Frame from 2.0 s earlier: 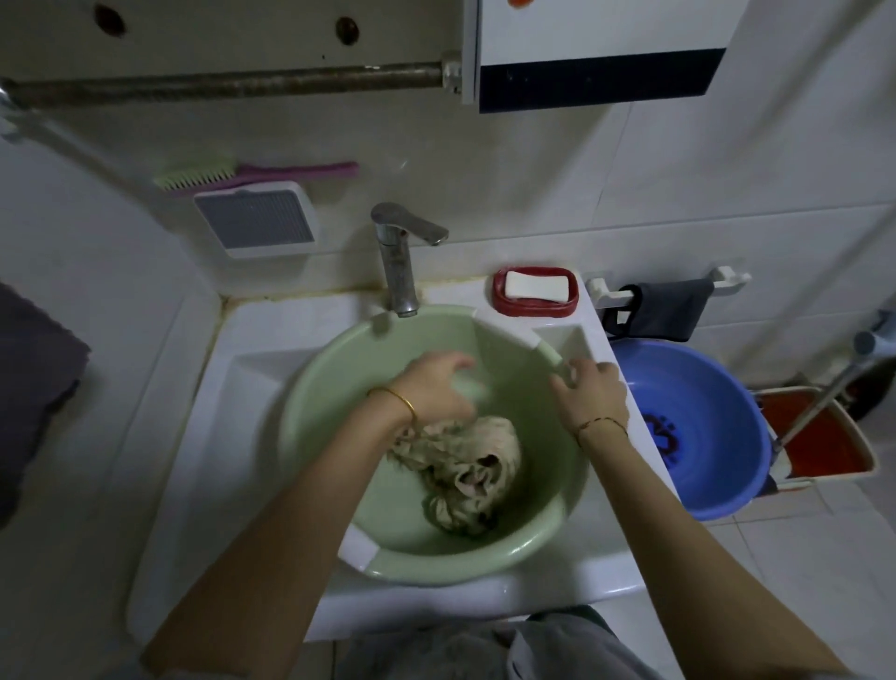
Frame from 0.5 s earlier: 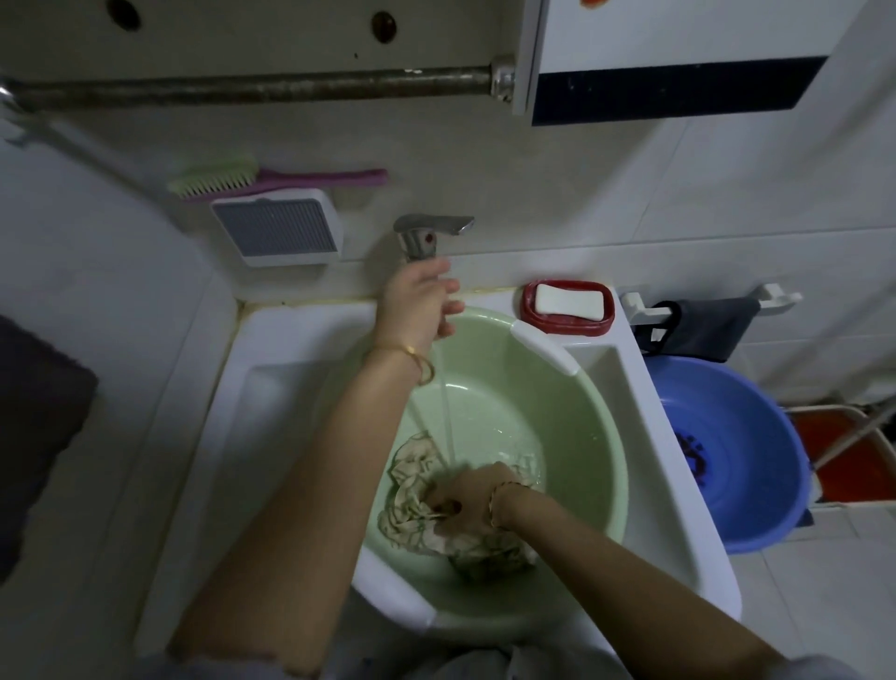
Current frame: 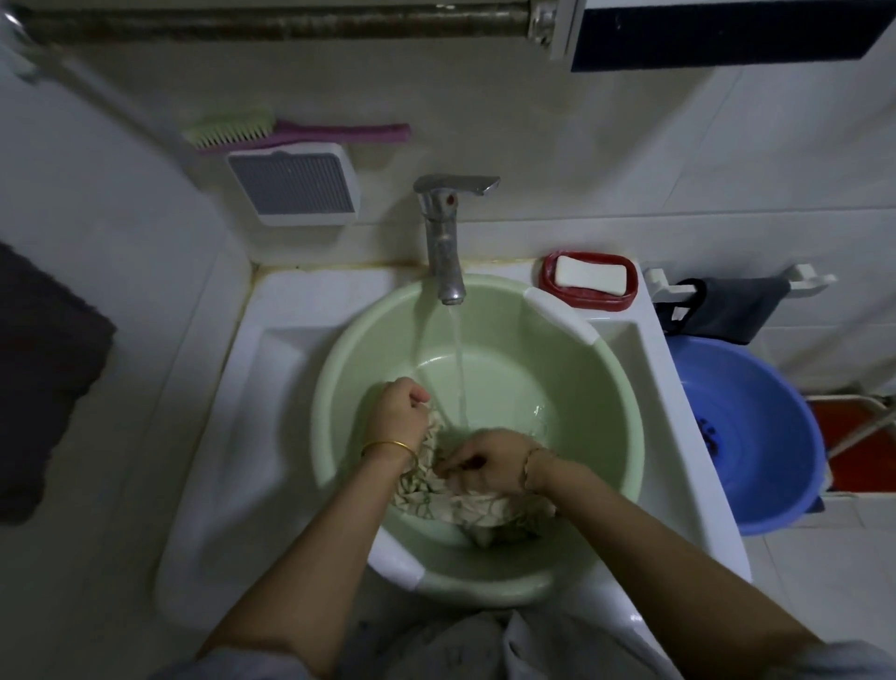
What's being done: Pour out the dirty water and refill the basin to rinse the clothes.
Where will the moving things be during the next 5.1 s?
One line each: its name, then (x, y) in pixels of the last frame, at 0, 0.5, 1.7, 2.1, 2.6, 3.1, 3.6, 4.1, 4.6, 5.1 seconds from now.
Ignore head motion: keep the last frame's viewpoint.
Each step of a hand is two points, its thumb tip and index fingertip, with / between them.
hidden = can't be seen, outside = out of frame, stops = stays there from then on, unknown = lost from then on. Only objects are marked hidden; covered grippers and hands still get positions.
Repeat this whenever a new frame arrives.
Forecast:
left hand: (412, 410)/(426, 403) (433, 420)/(437, 409) (420, 423)/(433, 414) stops
right hand: (453, 478)/(442, 461) (499, 430)/(498, 409) (495, 437)/(494, 422) stops

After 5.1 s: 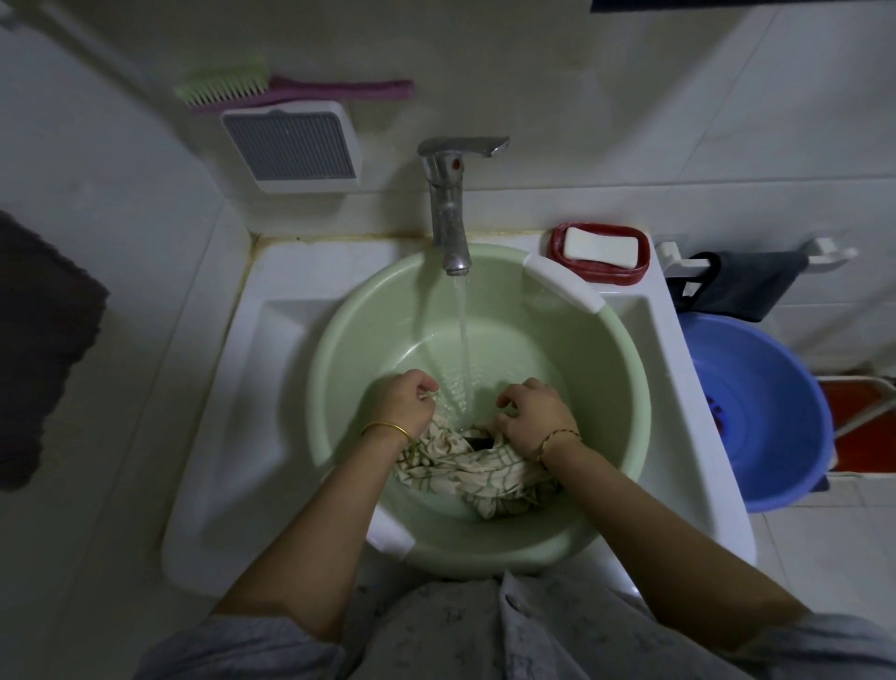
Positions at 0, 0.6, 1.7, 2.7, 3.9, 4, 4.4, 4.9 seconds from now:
left hand: (422, 403)/(438, 393) (422, 404)/(438, 392) (423, 405)/(439, 394) (422, 404)/(438, 392) (454, 423)/(443, 381) (451, 421)/(442, 381) stops

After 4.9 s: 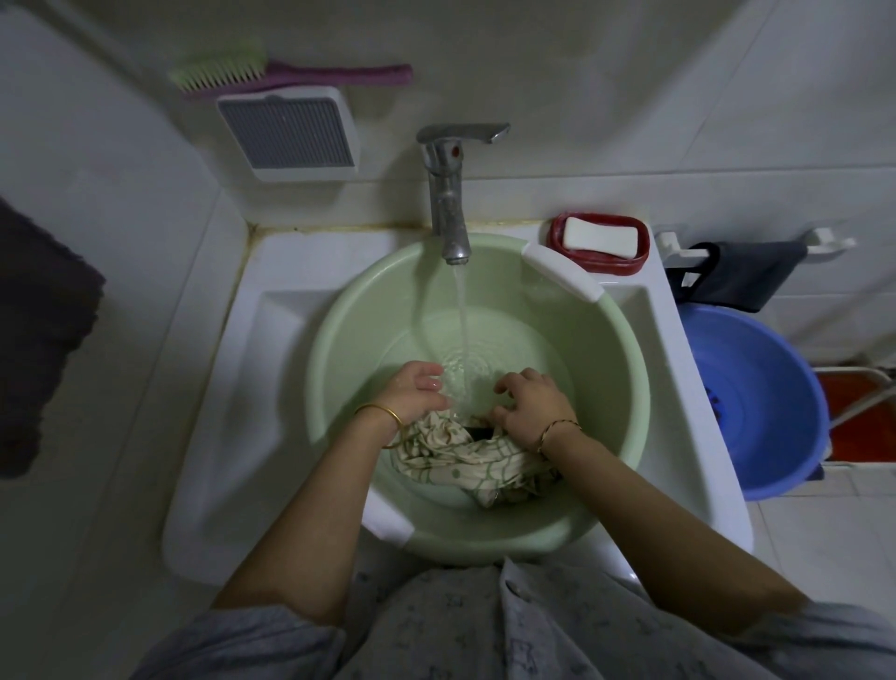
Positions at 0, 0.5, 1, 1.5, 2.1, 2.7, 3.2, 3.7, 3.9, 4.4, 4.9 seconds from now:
cream patterned garment with dark trim: (472, 460) (472, 461) (475, 460) (476, 461) (476, 461) (477, 461) (477, 459) (469, 441) (481, 428) (472, 401) (469, 425)
left hand: (449, 405)/(441, 375) (449, 420)/(442, 380) (450, 442)/(445, 397) (447, 430)/(453, 398) (448, 428)/(449, 397) (447, 425)/(447, 396) (449, 424)/(446, 395) (429, 380)/(414, 377) (466, 375)/(461, 372) (421, 360)/(416, 344) (487, 434)/(474, 415)
right hand: (494, 407)/(497, 385) (494, 406)/(497, 384) (495, 405)/(499, 384) (496, 405)/(501, 385) (497, 406)/(500, 386) (497, 404)/(501, 387) (500, 403)/(502, 388) (492, 454)/(490, 401) (475, 384)/(498, 379) (503, 324)/(518, 295) (477, 398)/(491, 408)

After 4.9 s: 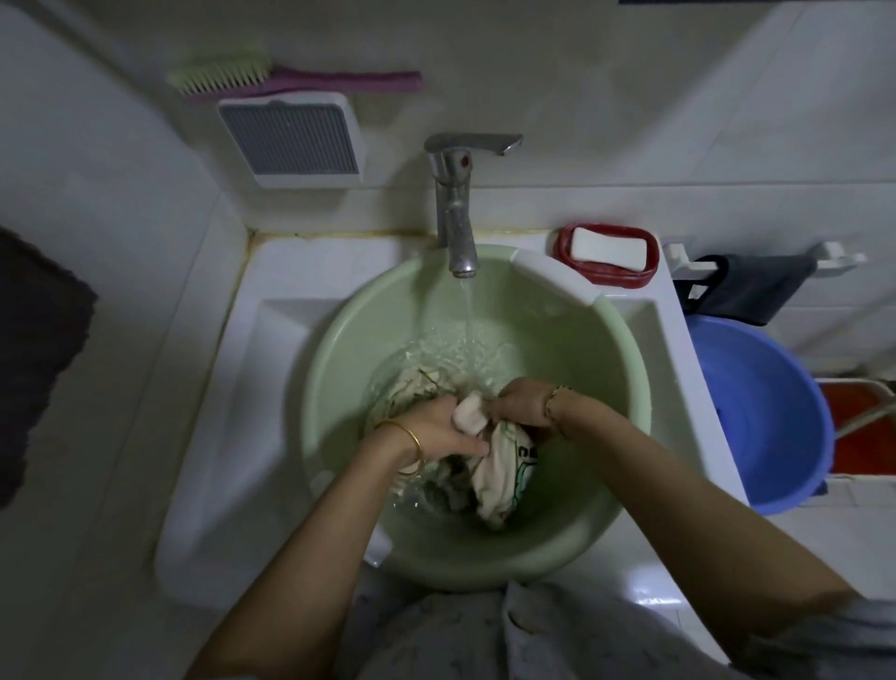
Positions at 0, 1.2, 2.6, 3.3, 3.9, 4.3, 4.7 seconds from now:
cream patterned garment with dark trim: (473, 442) (446, 424) (446, 448) (459, 432) (459, 431) (469, 425) (456, 428)
left hand: (492, 452)/(479, 431) (435, 427)/(410, 414) (440, 394)/(438, 365) (431, 411)/(422, 380) (459, 364)/(467, 324) (445, 410)/(437, 394) (443, 355)/(436, 341)
right hand: (482, 413)/(495, 423) (476, 423)/(472, 388) (464, 351)/(460, 357) (504, 352)/(499, 336) (470, 379)/(468, 354) (509, 340)/(507, 322) (482, 383)/(493, 342)

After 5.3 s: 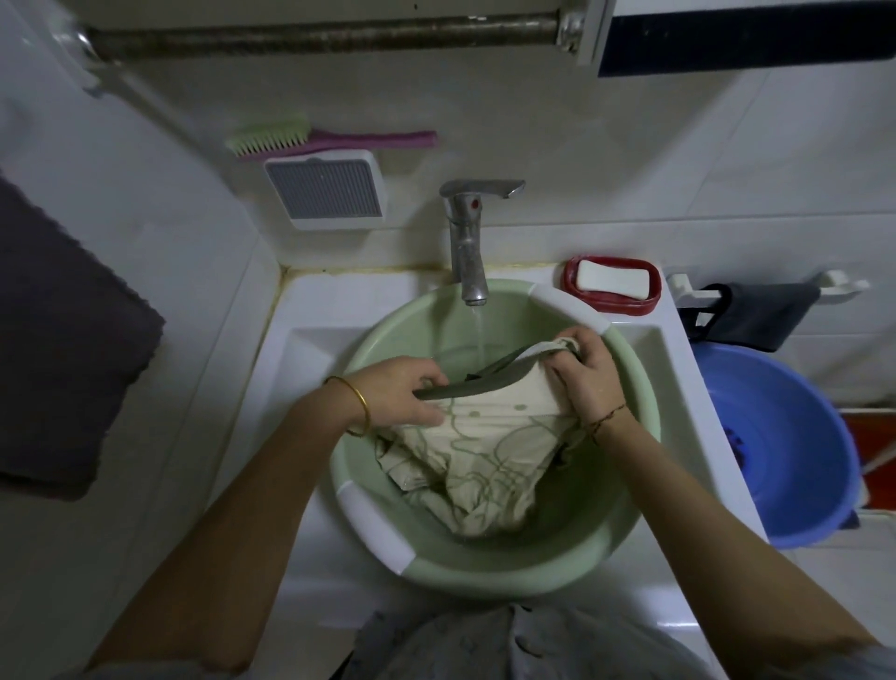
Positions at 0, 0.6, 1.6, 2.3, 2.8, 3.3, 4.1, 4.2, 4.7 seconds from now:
cream patterned garment with dark trim: (479, 442) (477, 447) (481, 455) (485, 407) (477, 453) (470, 462) (482, 405) (481, 379) (475, 328)
left hand: (447, 419)/(448, 397) (457, 322)/(466, 282) (477, 434)/(457, 422) (472, 353)/(485, 367) (473, 400)/(459, 368) (449, 393)/(443, 378) (461, 256)/(454, 216) (409, 297)/(424, 276) (389, 351)/(416, 327)
right hand: (542, 350)/(549, 345) (539, 363)/(549, 360) (494, 413)/(501, 373) (442, 361)/(452, 385) (485, 405)/(488, 372) (491, 394)/(502, 374) (460, 287)/(465, 304) (460, 243)/(460, 278) (509, 132)/(483, 183)

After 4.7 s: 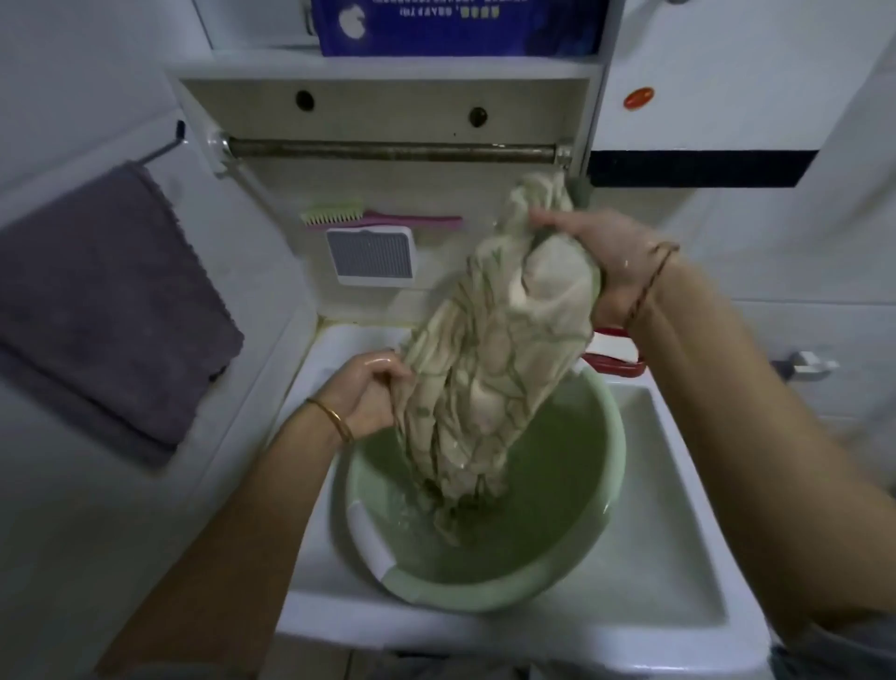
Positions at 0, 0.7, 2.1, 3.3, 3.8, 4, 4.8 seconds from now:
cream patterned garment with dark trim: (487, 358) (491, 468) (479, 488) (458, 421) (481, 462) (488, 481) (494, 464)
left hand: (415, 376)/(438, 360) (449, 425)/(455, 401) (510, 465)/(487, 433) (404, 374)/(409, 382) (459, 445)/(459, 417) (484, 493)/(491, 458) (458, 398)/(451, 388)
right hand: (518, 217)/(499, 249) (487, 429)/(501, 393) (522, 458)/(529, 455) (536, 418)/(545, 413) (491, 495)/(483, 446) (518, 505)/(508, 495) (515, 394)/(529, 385)

